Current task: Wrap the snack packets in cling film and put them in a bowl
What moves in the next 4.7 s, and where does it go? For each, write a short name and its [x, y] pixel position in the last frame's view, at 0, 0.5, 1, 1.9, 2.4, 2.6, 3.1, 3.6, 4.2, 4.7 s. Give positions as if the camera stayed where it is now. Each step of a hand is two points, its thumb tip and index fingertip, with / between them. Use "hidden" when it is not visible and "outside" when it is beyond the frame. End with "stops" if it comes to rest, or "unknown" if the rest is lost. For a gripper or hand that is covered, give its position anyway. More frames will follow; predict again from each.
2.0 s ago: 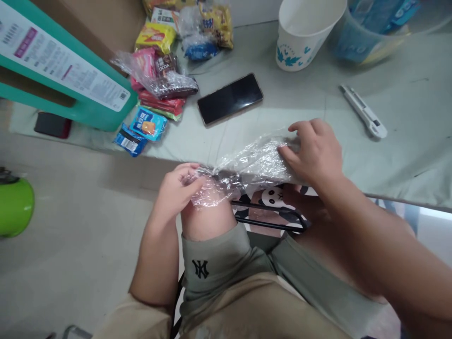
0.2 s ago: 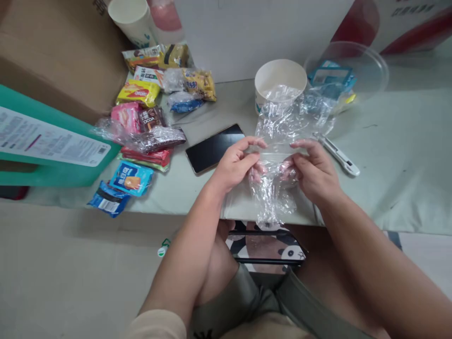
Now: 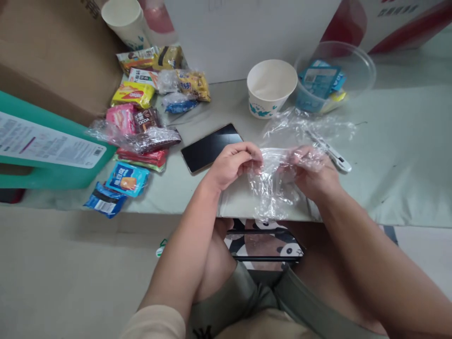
clear cling film sheet: [281, 165] [271, 167] [278, 161] [282, 161] [278, 153] [278, 154] [275, 160] [272, 164] [285, 158] [306, 107]
left hand: [257, 154]/[259, 160] [266, 157]/[260, 147] [276, 157]/[258, 134] [267, 147]/[261, 149] [277, 171]/[263, 145] [271, 171]/[261, 151] [262, 157]/[262, 152] [260, 167]/[259, 156] [287, 162]/[282, 156] [254, 139]/[251, 146]
right hand: [290, 156]/[290, 163] [277, 163]/[282, 150] [283, 157]/[302, 123] [294, 152]/[298, 154] [284, 158]/[287, 145] [286, 159]/[290, 143] [282, 161]/[282, 152] [281, 163]/[288, 144] [283, 160]/[285, 154] [302, 115]/[312, 113]

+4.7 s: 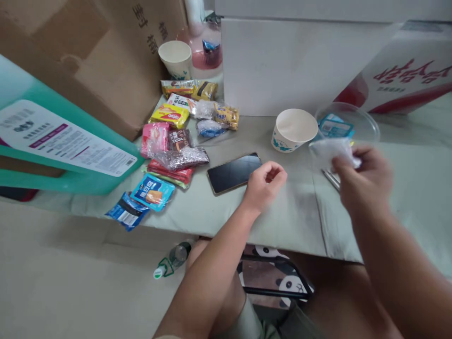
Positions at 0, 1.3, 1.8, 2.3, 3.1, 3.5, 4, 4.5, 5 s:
blue and brown snack packet bundle: [127, 212] [128, 216] [116, 213] [194, 193] [285, 170] [289, 172] [293, 181] [297, 182] [279, 176]
clear cling film sheet: hidden hidden hidden hidden [297, 171] [303, 171] [307, 183] [310, 185] [294, 196]
white utility knife: [331, 179] [331, 179] [331, 179] [331, 179] [338, 186] [311, 187] [328, 185] [351, 192] [351, 192]
right hand: [328, 158]/[338, 158] [138, 212]/[121, 220] [110, 236]/[82, 234] unknown

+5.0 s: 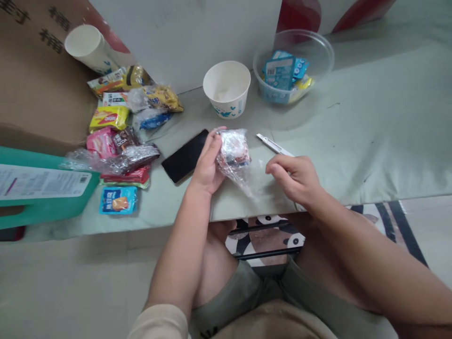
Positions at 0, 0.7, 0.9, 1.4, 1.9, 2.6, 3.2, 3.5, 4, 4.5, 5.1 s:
blue and brown snack packet bundle: [233, 150] [252, 171] [251, 171] [238, 152] [227, 149] [243, 156] [249, 157] [253, 154] [269, 151] [337, 55] [317, 57]
clear cling film sheet: [239, 168] [249, 187] [246, 186] [246, 146] [247, 159] [254, 149] [253, 150] [254, 142] [243, 167] [242, 167] [241, 171]
left hand: [221, 132]/[226, 131] [252, 160]/[261, 148] [250, 163]/[255, 143] [250, 153]/[237, 126] [221, 145]/[225, 128] [244, 147]/[243, 146] [245, 148]/[237, 141] [261, 167]/[235, 147] [213, 152]/[211, 157] [210, 150]/[209, 153] [200, 156]/[200, 162]
right hand: [265, 168]/[268, 178] [276, 144]/[280, 150] [294, 132]/[299, 136] [257, 162]/[261, 165] [266, 154]/[276, 161] [261, 160]/[266, 151] [248, 166]/[255, 148] [244, 161]/[255, 142] [263, 145]/[262, 143] [316, 56]/[331, 51] [258, 155]/[273, 129]

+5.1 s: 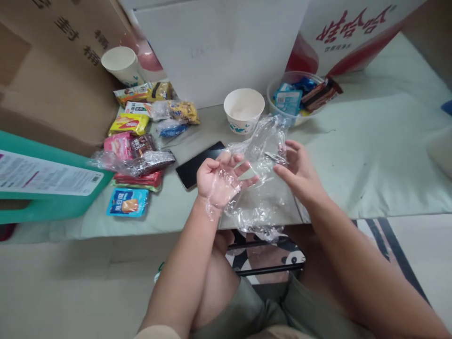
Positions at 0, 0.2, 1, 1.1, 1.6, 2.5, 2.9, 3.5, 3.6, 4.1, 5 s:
clear cling film sheet: [256, 179] [259, 175] [273, 191] [268, 177] [266, 174] [266, 176] [264, 176] [264, 178] [265, 178] [275, 168] [275, 162]
left hand: [221, 162]/[221, 168] [222, 161]/[224, 165] [251, 162]/[246, 169] [234, 146]/[231, 160] [220, 137]/[216, 155] [219, 141]/[218, 145] [205, 141]/[207, 144] [211, 137]/[209, 148] [209, 135]/[208, 147] [206, 141]/[206, 154] [229, 158]/[227, 164]
right hand: [271, 165]/[283, 145] [278, 149]/[285, 142] [296, 145]/[287, 156] [300, 143]/[291, 155] [310, 138]/[299, 151] [317, 140]/[311, 153] [317, 144]/[310, 154] [308, 144]/[304, 155] [308, 144]/[304, 155] [326, 140]/[325, 147] [329, 127]/[311, 136]

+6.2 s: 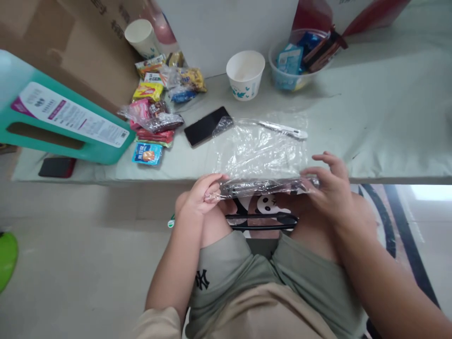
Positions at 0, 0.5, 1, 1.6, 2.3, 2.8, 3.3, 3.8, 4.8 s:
clear cling film sheet: [261, 160] [264, 162] [267, 164] [269, 164] [269, 164] [299, 229] [283, 197] [269, 196] [269, 175]
left hand: [224, 172]/[227, 180] [231, 192]/[236, 180] [220, 152]/[222, 163] [226, 160]/[225, 167] [221, 167]/[220, 162] [261, 213]/[257, 178] [260, 179]/[259, 174] [245, 162]/[249, 170] [256, 171]/[259, 170]

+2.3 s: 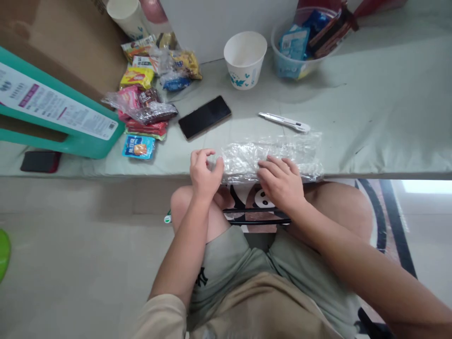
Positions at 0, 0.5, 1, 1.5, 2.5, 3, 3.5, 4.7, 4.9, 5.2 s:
clear cling film sheet: [268, 158] [300, 227] [283, 194] [269, 192] [268, 170] [266, 172] [261, 170] [283, 167] [287, 139] [250, 31]
left hand: [218, 161]/[216, 156] [260, 210]/[257, 173] [260, 174]/[258, 169] [244, 156]/[248, 165] [256, 166]/[259, 165] [245, 160]/[246, 165] [241, 172]/[244, 160] [280, 129]/[287, 122] [258, 104]/[263, 110] [235, 88]/[241, 99]
right hand: [262, 179]/[252, 175] [293, 192]/[294, 188] [282, 168]/[279, 170] [296, 163]/[286, 171] [272, 165]/[272, 165] [282, 166]/[280, 168] [271, 176]/[279, 157] [286, 157]/[294, 166] [291, 134]/[298, 140] [249, 44]/[243, 40]

